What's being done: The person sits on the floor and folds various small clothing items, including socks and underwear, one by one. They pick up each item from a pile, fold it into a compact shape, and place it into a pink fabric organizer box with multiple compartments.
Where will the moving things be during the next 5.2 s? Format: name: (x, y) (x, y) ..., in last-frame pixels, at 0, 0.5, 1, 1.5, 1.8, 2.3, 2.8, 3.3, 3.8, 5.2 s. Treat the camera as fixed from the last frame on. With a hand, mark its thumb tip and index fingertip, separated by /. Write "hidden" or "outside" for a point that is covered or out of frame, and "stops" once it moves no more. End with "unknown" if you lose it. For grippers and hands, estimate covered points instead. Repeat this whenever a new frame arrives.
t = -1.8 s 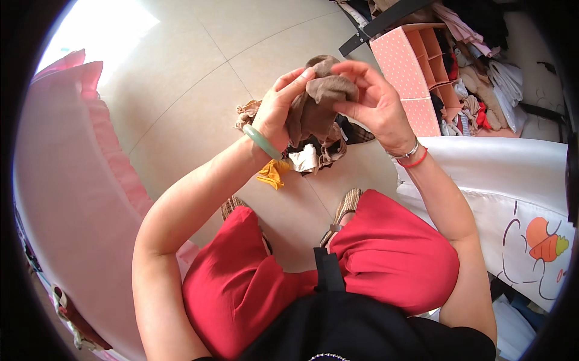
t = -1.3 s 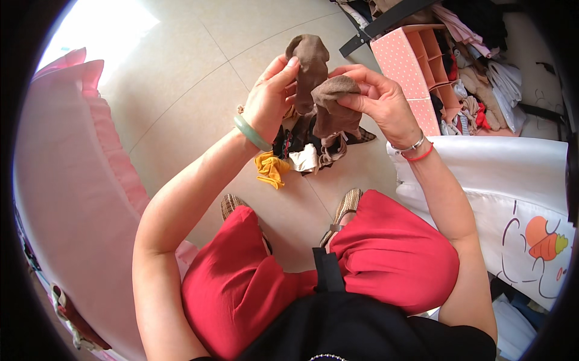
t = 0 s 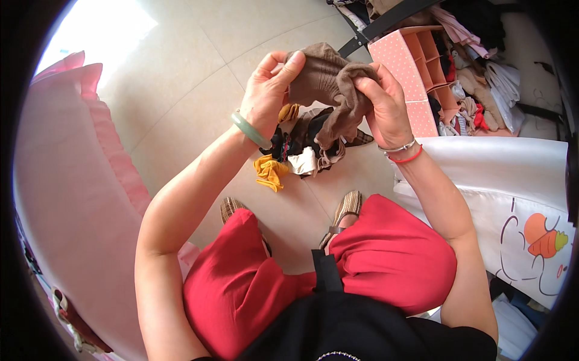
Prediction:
pair of brown socks: (333, 87) (329, 89) (333, 95) (321, 84) (310, 85) (328, 99) (333, 93) (351, 86) (335, 105) (330, 90)
left hand: (299, 57)/(304, 63) (305, 59)/(312, 56) (335, 73)/(340, 79) (310, 47)/(321, 64) (299, 32)/(312, 45) (329, 67)/(331, 66) (325, 58)/(336, 61) (310, 93)/(319, 84) (336, 64)/(334, 65) (330, 64)/(332, 64)
right hand: (357, 78)/(356, 74) (350, 88)/(348, 74) (345, 72)/(349, 57) (319, 112)/(321, 89) (310, 147)/(312, 134) (359, 65)/(360, 69) (350, 73)/(340, 63) (398, 54)/(391, 47) (357, 75)/(354, 60) (369, 72)/(352, 56)

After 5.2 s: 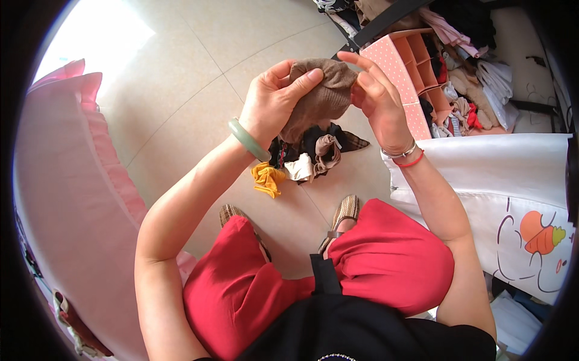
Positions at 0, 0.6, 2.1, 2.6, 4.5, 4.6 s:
pair of brown socks: (320, 96) (323, 110) (327, 115) (324, 107) (329, 96) (330, 96)
left hand: (319, 71)/(322, 71) (322, 80)/(329, 78) (325, 84)/(328, 90) (317, 82)/(317, 69) (302, 90)/(325, 83) (301, 86)/(326, 83)
right hand: (357, 76)/(341, 62) (342, 85)/(341, 66) (342, 92)/(338, 73) (347, 85)/(332, 73) (347, 97)/(340, 78) (347, 98)/(341, 78)

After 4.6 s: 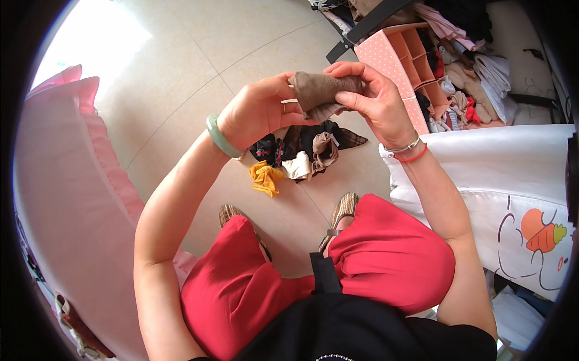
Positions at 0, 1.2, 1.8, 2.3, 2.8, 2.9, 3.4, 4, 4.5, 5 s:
pair of brown socks: (324, 93) (387, 73) (456, 70) (465, 87) (448, 95) (446, 95) hidden hidden hidden hidden
left hand: (295, 84)/(320, 80) (375, 77)/(374, 62) (427, 101)/(436, 93) (426, 110)/(437, 102) (427, 94)/(426, 93) (426, 96)/(426, 95) (427, 112)/(433, 105) (430, 114)/(432, 98) (433, 111)/(433, 96) (444, 126)/(448, 109)
right hand: (341, 94)/(335, 75) (392, 79)/(387, 65) (458, 73)/(462, 70) (462, 86)/(465, 86) (445, 91)/(450, 87) (445, 93)/(447, 87) (440, 94)/(441, 90) (435, 88)/(439, 88) (450, 79)/(449, 86) (478, 95)/(474, 98)

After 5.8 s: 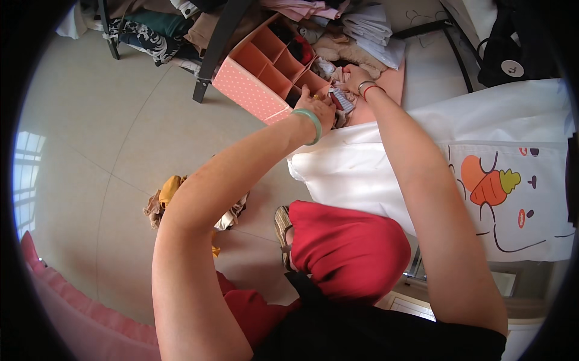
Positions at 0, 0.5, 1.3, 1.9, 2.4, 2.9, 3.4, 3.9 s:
red sock: (347, 70) (349, 68) (358, 76) (340, 86) (342, 90) (349, 63) (339, 61) (352, 55)
striped sock: (343, 100) (343, 100) (355, 92) (325, 86) (328, 87) hidden hidden hidden
pale pink sock: (341, 83) (345, 86) (367, 83) hidden hidden (352, 95) (348, 89) hidden
left hand: (329, 119)/(331, 105) (334, 127)/(338, 115) (346, 110)/(337, 73) (334, 98)/(326, 78) (339, 96)/(328, 74) (349, 115)/(349, 108) (342, 80)/(337, 73) (354, 90)/(357, 64)
right hand: (339, 88)/(343, 71) (347, 77)/(351, 75) (361, 79)/(364, 78) (344, 65)/(346, 69) (332, 81)/(334, 85) (360, 66)/(356, 62) (347, 62)/(351, 60) (361, 60)/(364, 61)

